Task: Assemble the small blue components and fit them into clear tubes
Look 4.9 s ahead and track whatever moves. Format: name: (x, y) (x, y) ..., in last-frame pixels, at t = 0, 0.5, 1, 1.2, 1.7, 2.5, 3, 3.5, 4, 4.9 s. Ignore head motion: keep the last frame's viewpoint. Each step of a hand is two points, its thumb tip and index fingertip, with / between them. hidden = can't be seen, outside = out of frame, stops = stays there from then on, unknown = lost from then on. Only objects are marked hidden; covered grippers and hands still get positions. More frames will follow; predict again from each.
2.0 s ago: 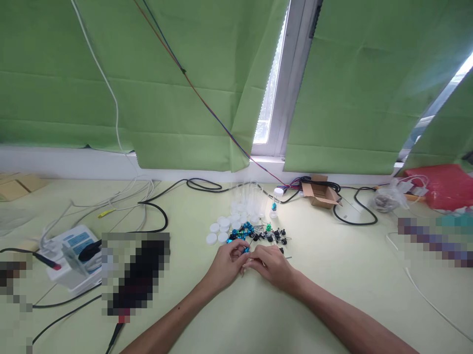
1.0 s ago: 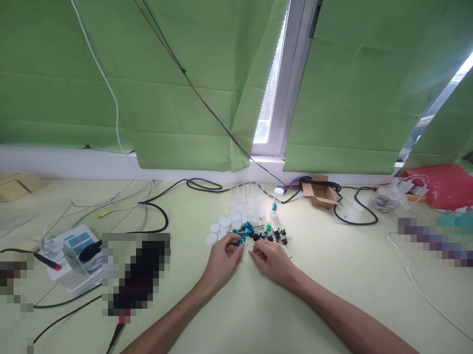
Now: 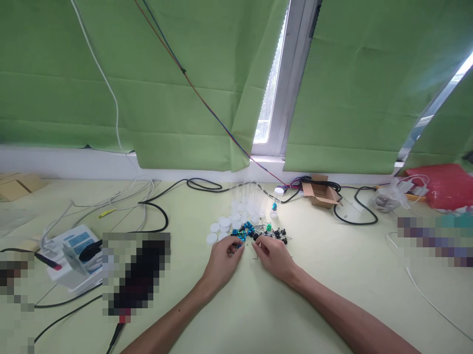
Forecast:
left hand: (243, 246)/(246, 247) (244, 242)/(248, 247) (244, 242)/(247, 246) (244, 245)/(246, 244) (244, 247)/(245, 244) (243, 243)/(244, 249) (240, 239)/(241, 243) (236, 239)/(238, 225) (238, 239)/(242, 239) (238, 238)/(239, 228)
right hand: (256, 244)/(257, 251) (259, 242)/(255, 232) (259, 243)/(254, 234) (259, 243)/(254, 234) (264, 239)/(259, 234) (262, 240)/(263, 241) (261, 240)/(264, 242) (261, 239)/(263, 242) (261, 240)/(258, 239) (261, 244)/(261, 244)

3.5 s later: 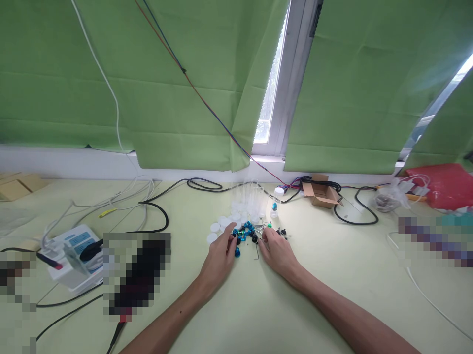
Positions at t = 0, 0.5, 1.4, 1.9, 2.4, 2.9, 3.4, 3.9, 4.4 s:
small blue metal component: (237, 253) (237, 253) (241, 254) (241, 250) (245, 245) (246, 243) (243, 238) (242, 237) (246, 245)
left hand: (236, 239)/(238, 225) (238, 239)/(242, 239) (238, 238)/(239, 227) (239, 236)/(235, 230) (237, 234)/(238, 236) (238, 234)/(237, 243) (232, 230)/(227, 245) (235, 230)/(223, 251) (240, 237)/(225, 256)
right hand: (261, 239)/(263, 242) (261, 240)/(258, 239) (261, 244)/(261, 244) (262, 247)/(260, 245) (260, 245)/(261, 246) (260, 242)/(261, 244) (258, 243)/(258, 242) (260, 245)/(257, 241) (261, 250)/(258, 245)

